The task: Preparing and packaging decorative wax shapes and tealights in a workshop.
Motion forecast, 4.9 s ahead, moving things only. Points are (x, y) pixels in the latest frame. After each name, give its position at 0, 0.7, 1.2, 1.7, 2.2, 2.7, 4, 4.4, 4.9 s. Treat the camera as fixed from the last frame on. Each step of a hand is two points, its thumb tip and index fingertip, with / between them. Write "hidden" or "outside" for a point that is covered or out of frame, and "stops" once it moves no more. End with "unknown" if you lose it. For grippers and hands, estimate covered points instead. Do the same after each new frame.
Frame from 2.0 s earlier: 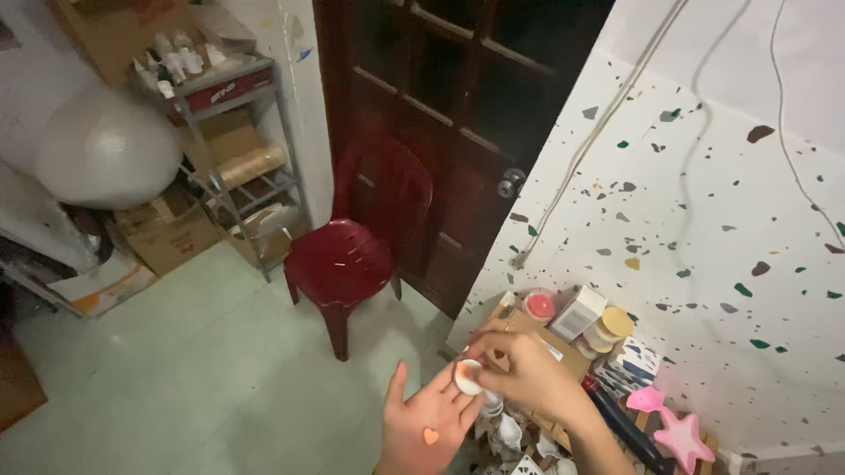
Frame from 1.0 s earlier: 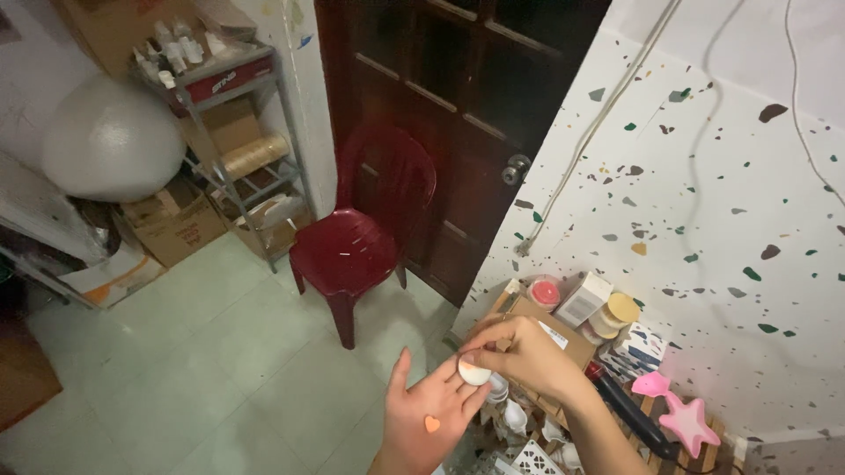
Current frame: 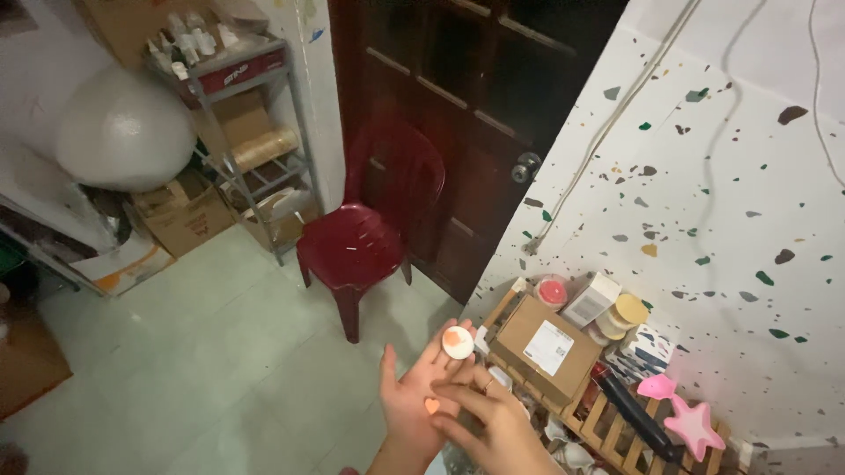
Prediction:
white tealight with orange hearts: (457, 343) (467, 342) (474, 342) (477, 345) (477, 344) (474, 347) outside outside outside
orange wax heart: (452, 339) (460, 341) (467, 345) (470, 346) (469, 345) (462, 347) outside outside hidden
orange wax heart: (432, 405) (485, 355) (480, 350) (482, 351) (481, 351) (477, 352) outside outside hidden
left hand: (384, 344)/(455, 323) (397, 336)/(470, 324) (405, 336)/(477, 327) (413, 336)/(481, 326) (417, 345)/(479, 326) (420, 344)/(470, 326) outside/(2, 469) outside outside
right hand: (437, 427)/(432, 388) (482, 367)/(486, 345) (485, 364)/(483, 337) (488, 350)/(483, 343) (487, 349)/(484, 345) (506, 351)/(496, 337) outside outside outside

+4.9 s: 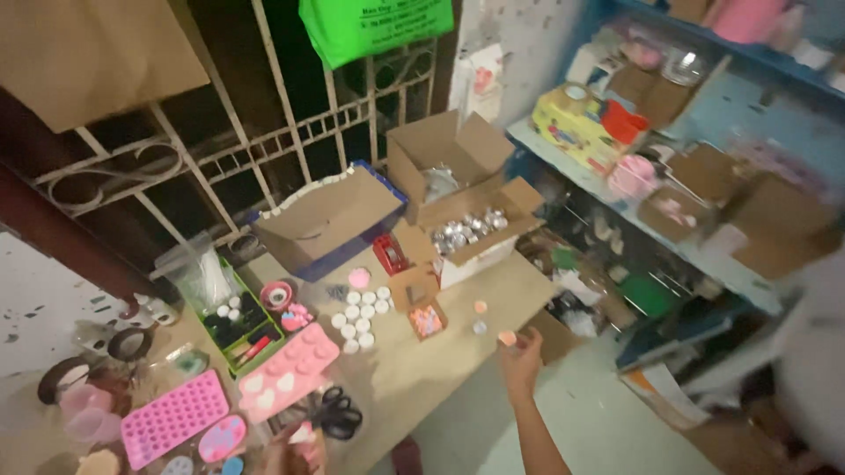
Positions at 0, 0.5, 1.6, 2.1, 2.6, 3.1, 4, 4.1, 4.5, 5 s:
white tealight with orange hearts: (507, 339) (492, 320) stops
plain white tealight: (366, 340) (366, 340) (366, 340) (349, 319) (342, 300) (341, 300) (357, 302) (358, 305) (358, 287) (365, 298)
left hand: (296, 426)/(300, 412) (272, 405)/(299, 393) (256, 431)/(267, 417) (298, 382)/(308, 371) (333, 313)/(354, 299) (334, 309)/(355, 296) (340, 297)/(355, 297) (347, 299)/(360, 304) (344, 313)/(341, 290) (348, 299)/(369, 295)
right hand: (499, 338)/(530, 326) (487, 322)/(507, 312) (382, 351)/(387, 339) (349, 332)/(352, 309) (350, 314)/(330, 279) (347, 297)/(343, 289) (361, 320)/(372, 265) (359, 321)/(370, 266) (362, 307)/(376, 251) (411, 291)/(411, 262)

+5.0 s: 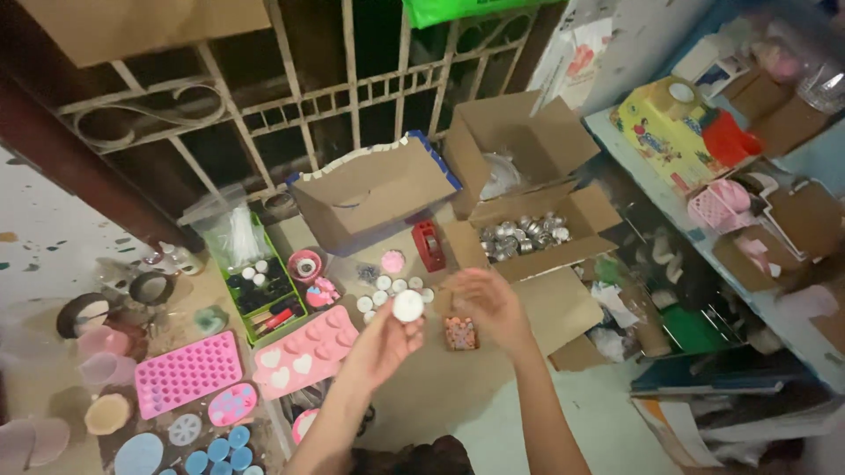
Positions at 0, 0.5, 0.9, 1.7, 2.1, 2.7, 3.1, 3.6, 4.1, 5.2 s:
plain white tealight: (408, 306) (363, 326) (362, 335) (385, 327) (403, 326) (382, 325) (378, 327) (377, 330) (377, 328) (386, 349)
small cardboard box of wax shapes: (459, 334) (459, 334) (459, 334) (459, 334) (459, 334) (459, 334) (459, 334) (462, 329) (462, 327) (380, 315)
left hand: (389, 301)/(411, 299) (341, 318)/(376, 317) (338, 329)/(373, 325) (365, 327)/(388, 325) (382, 330)/(397, 320) (364, 330)/(381, 320) (360, 331)/(377, 320) (359, 332)/(378, 323) (359, 331)/(376, 323) (394, 328)/(404, 316)
right hand: (459, 307)/(465, 274) (474, 340)/(474, 331) (463, 336)/(465, 330) (490, 326)/(491, 322) (460, 337)/(461, 329) (473, 328)/(475, 324) (464, 340)/(463, 338) (457, 334)/(460, 328) (471, 332)/(473, 332) (448, 320)/(431, 306)

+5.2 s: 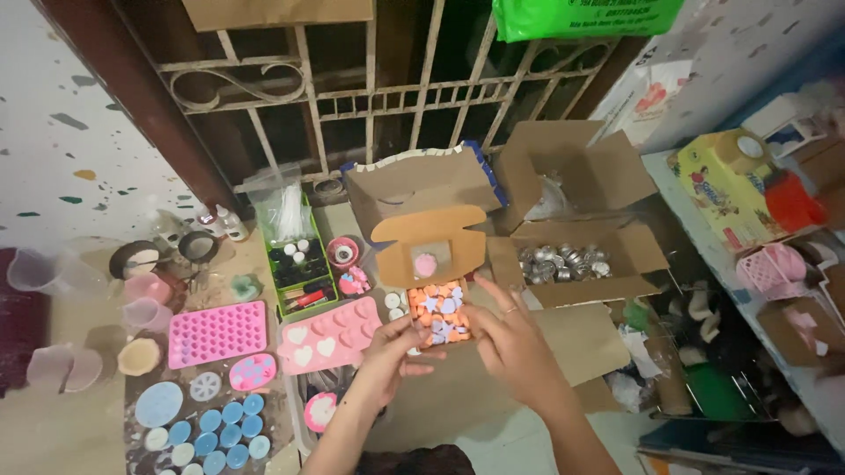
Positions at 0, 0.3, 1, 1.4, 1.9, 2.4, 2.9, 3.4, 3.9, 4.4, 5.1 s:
plain white tealight: (413, 350) (417, 352) (418, 356) (417, 359) (422, 363) (424, 364) (414, 359) (417, 361) (428, 370) (454, 381) (427, 394)
small cardboard box of wax shapes: (440, 314) (442, 314) (443, 319) (441, 313) (443, 311) (444, 314) (435, 318) (438, 314) (458, 329) (480, 351) (457, 373)
lavender wax heart: hidden hidden hidden hidden hidden hidden (508, 293) hidden hidden hidden (517, 336)
left hand: (425, 330)/(435, 320) (429, 332)/(437, 322) (427, 337)/(437, 324) (422, 335)/(434, 328) (432, 344)/(435, 337) (437, 346)/(442, 336) (416, 336)/(427, 332) (430, 338)/(433, 342) (449, 352)/(450, 349) (470, 363)/(472, 369) (440, 402)/(449, 384)
right hand: (484, 333)/(469, 315) (477, 332)/(457, 303) (496, 332)/(472, 317) (476, 350)/(447, 334) (444, 342)/(458, 333) (446, 354)/(462, 343) (516, 294)/(515, 292) (453, 337)/(458, 331) (461, 351)/(474, 340) (493, 364)/(500, 362) (527, 335)/(526, 339)

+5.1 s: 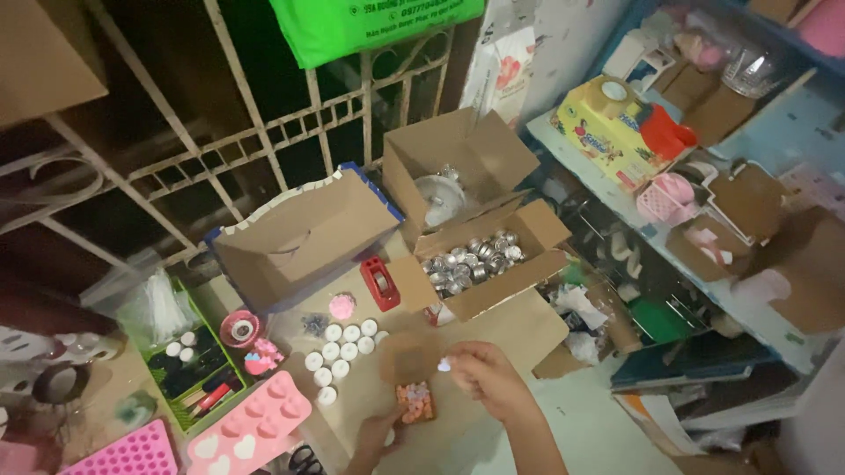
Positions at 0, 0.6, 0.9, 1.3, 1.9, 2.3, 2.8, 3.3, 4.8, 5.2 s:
plain white tealight: (389, 437) (410, 356) (394, 374) (391, 392) (447, 452) outside outside outside hidden hidden
lavender wax heart: (444, 364) (381, 416) (362, 445) (361, 471) outside outside outside outside hidden hidden
lavender wax heart: hidden hidden (453, 403) (456, 406) outside outside outside outside hidden hidden
left hand: (405, 440)/(408, 417) (350, 345)/(411, 324) (314, 365)/(392, 331) (307, 386)/(392, 351) (350, 434)/(450, 404) outside outside outside unknown
right hand: (453, 360)/(454, 363) (388, 425)/(389, 410) (457, 412)/(445, 393) (461, 414)/(451, 384) outside outside outside outside unknown

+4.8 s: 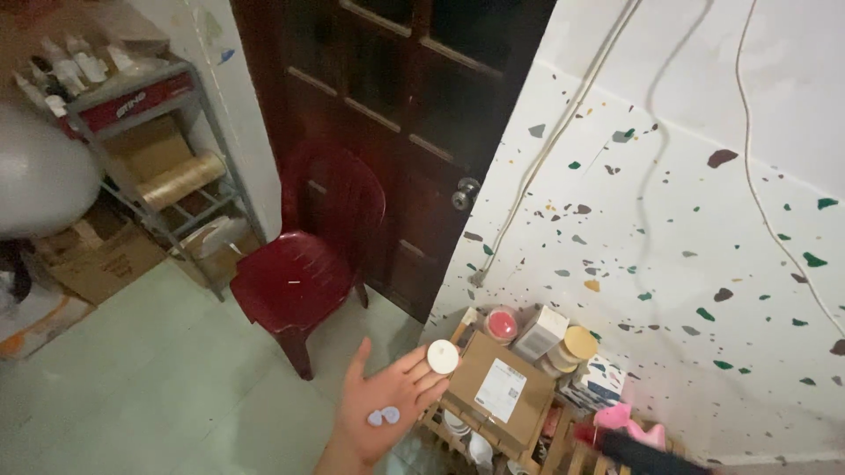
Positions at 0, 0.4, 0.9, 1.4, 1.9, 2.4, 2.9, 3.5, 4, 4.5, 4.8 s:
plain white tealight: (442, 356) (416, 386) (398, 392) (403, 399) stops
lavender wax heart: (375, 418) (344, 461) (326, 474) outside outside stops
lavender wax heart: (391, 414) (362, 454) (343, 467) (348, 471) outside stops
black corded heat gun: hidden (594, 332) (496, 326) (472, 334) (466, 329) (515, 363) (523, 361) (451, 337) (432, 331) stops
left hand: (364, 341)/(440, 347) (331, 373)/(416, 376) (307, 380)/(399, 379) (312, 381)/(407, 383) (310, 383)/(408, 384) (310, 385)/(401, 386) stops

